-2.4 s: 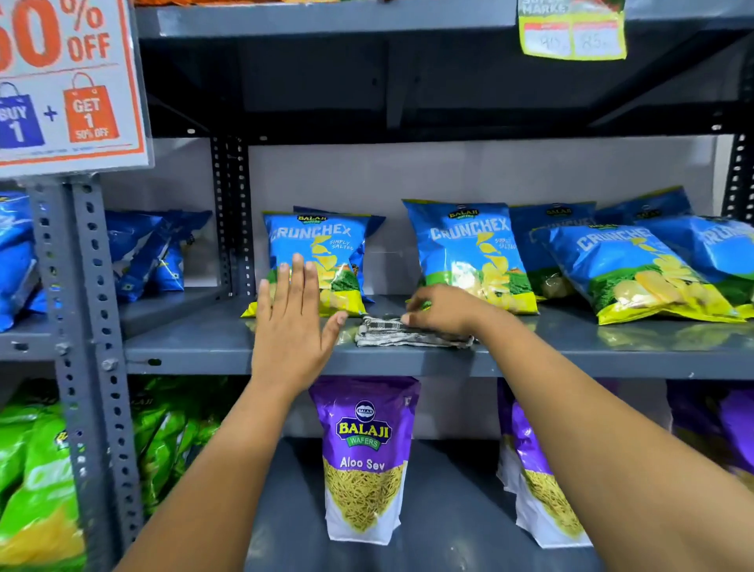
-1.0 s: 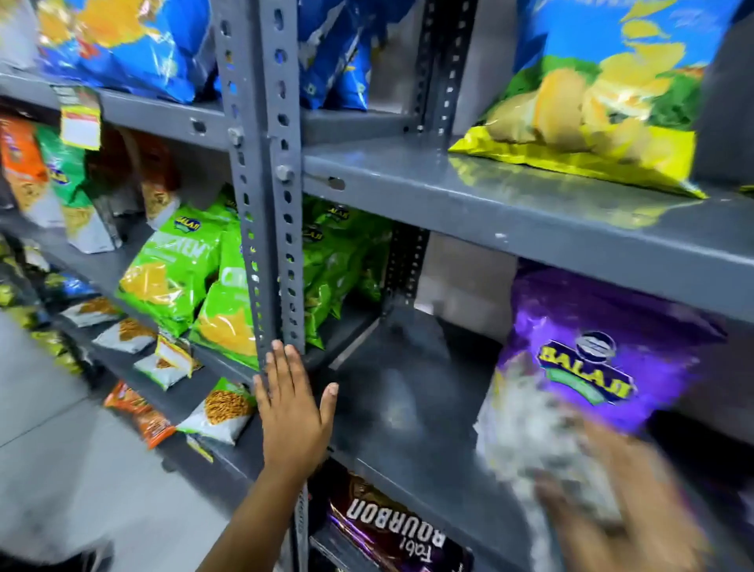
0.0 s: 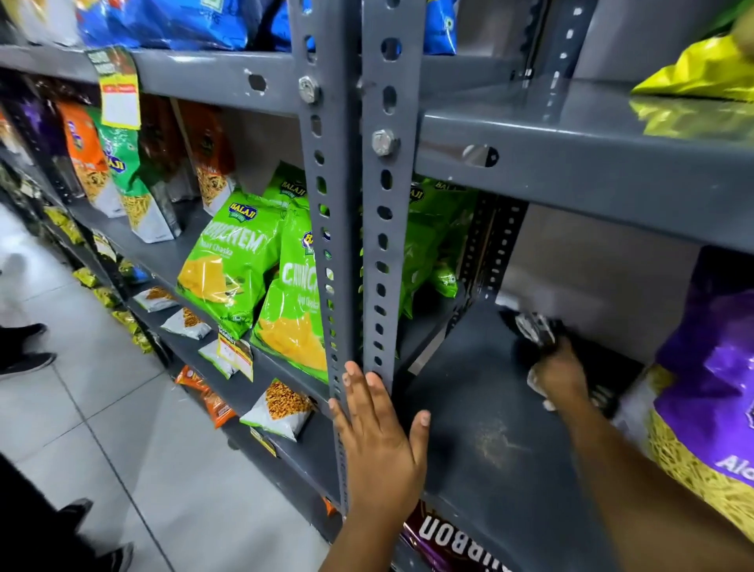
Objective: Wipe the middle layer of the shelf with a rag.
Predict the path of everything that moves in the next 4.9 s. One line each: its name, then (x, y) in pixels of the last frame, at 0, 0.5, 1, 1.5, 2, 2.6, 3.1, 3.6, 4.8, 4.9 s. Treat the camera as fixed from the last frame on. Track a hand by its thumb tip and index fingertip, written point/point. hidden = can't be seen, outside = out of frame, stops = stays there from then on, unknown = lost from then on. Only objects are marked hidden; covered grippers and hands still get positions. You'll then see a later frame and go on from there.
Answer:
black-and-white checked rag: (540, 348) (473, 430) (473, 448) (471, 460) (501, 459) (487, 476) outside (584, 490) (587, 564) outside
left hand: (420, 406)/(367, 362) (424, 413)/(369, 364) (410, 420)/(370, 366) (406, 420)/(368, 366) (405, 427)/(375, 370) (434, 462)/(397, 399) (536, 499)/(488, 416) (487, 451)/(471, 425) (462, 445)/(455, 405) (469, 454)/(456, 418)
right hand: (538, 359)/(544, 342) (460, 430)/(449, 407) (462, 444)/(448, 415) (450, 465)/(435, 436) (481, 452)/(473, 426) (444, 521)/(440, 449) outside (593, 479)/(571, 437) (542, 551)/(562, 496) outside/(592, 555)

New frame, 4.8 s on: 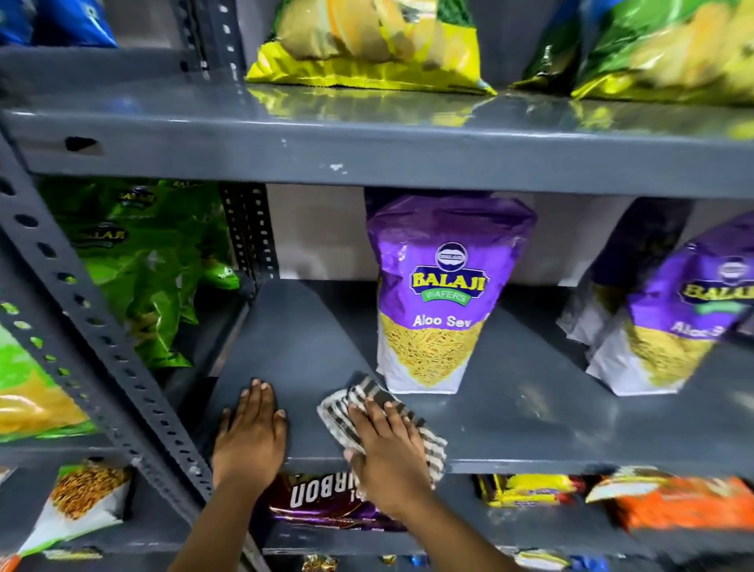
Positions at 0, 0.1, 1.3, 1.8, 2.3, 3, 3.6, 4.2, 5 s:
black-and-white checked rag: (379, 430) (415, 441) (507, 355) (504, 316) (539, 397) (555, 412) (535, 414) (523, 404) (705, 449)
left hand: (276, 407)/(262, 379) (284, 411)/(267, 389) (405, 395)/(368, 379) (401, 399)/(369, 391) (406, 397)/(368, 385) (397, 399)/(369, 374) (396, 396)/(368, 373) (396, 398)/(370, 377) (515, 429)/(486, 404)
right hand: (350, 443)/(354, 398) (378, 480)/(381, 423) (507, 376)/(488, 362) (518, 312)/(506, 308) (548, 390)/(516, 381) (576, 413)/(528, 396) (575, 399)/(517, 394) (471, 428)/(480, 377) (703, 416)/(669, 396)

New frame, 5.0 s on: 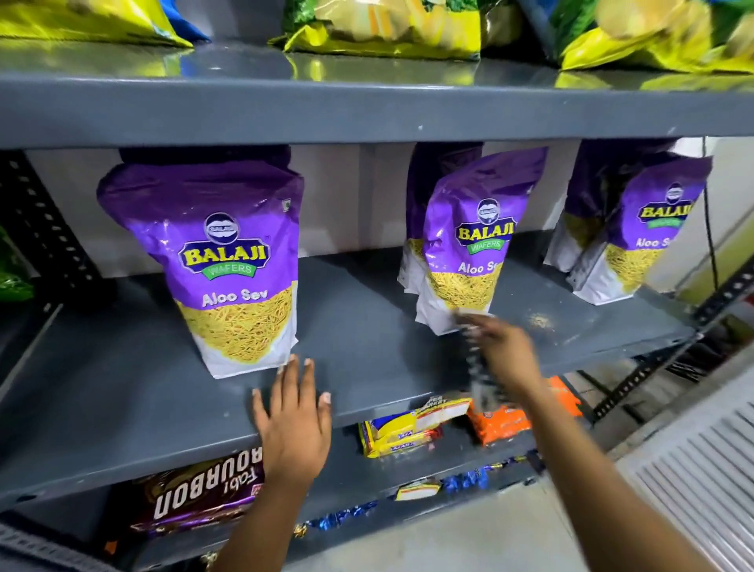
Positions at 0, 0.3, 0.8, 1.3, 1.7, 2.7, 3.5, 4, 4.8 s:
black-and-white checked rag: (481, 366) (421, 358) (573, 336) (487, 251) (508, 260) (517, 311) (599, 333) (527, 342) (625, 330)
left hand: (324, 386)/(308, 368) (369, 362)/(346, 345) (413, 346)/(387, 340) (419, 350)/(391, 344) (422, 354)/(394, 348) (407, 351)/(390, 330) (415, 350)/(390, 335) (417, 350)/(392, 336) (413, 357)/(390, 346)
right hand: (478, 339)/(457, 327) (416, 386)/(410, 355) (569, 326)/(558, 325) (464, 273)/(464, 256) (484, 261)/(493, 257) (510, 324)/(504, 310) (597, 356)/(586, 331) (552, 367)/(526, 351) (600, 336)/(602, 328)

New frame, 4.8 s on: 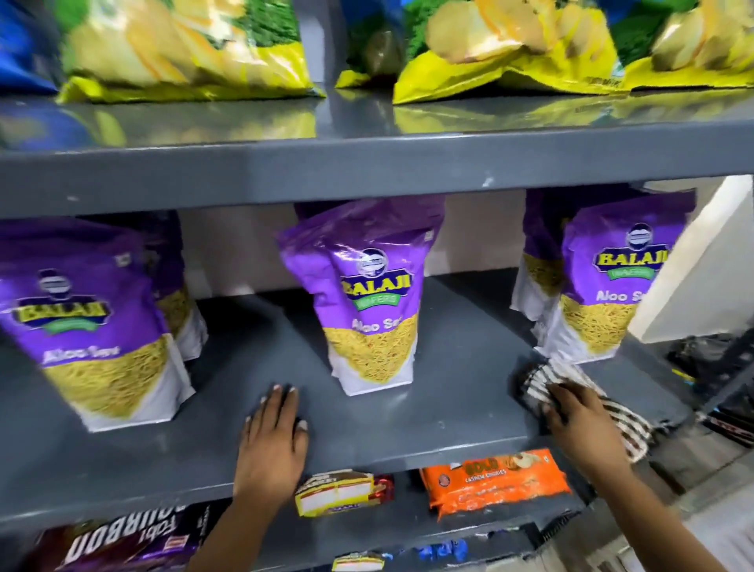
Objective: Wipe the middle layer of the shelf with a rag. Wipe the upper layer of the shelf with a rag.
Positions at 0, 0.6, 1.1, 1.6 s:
black-and-white checked rag: (583, 405) (234, 457) (74, 491) outside
left hand: (298, 424)/(290, 404) outside outside outside
right hand: (550, 410)/(558, 398) (191, 486)/(202, 447) (76, 509)/(21, 475) outside

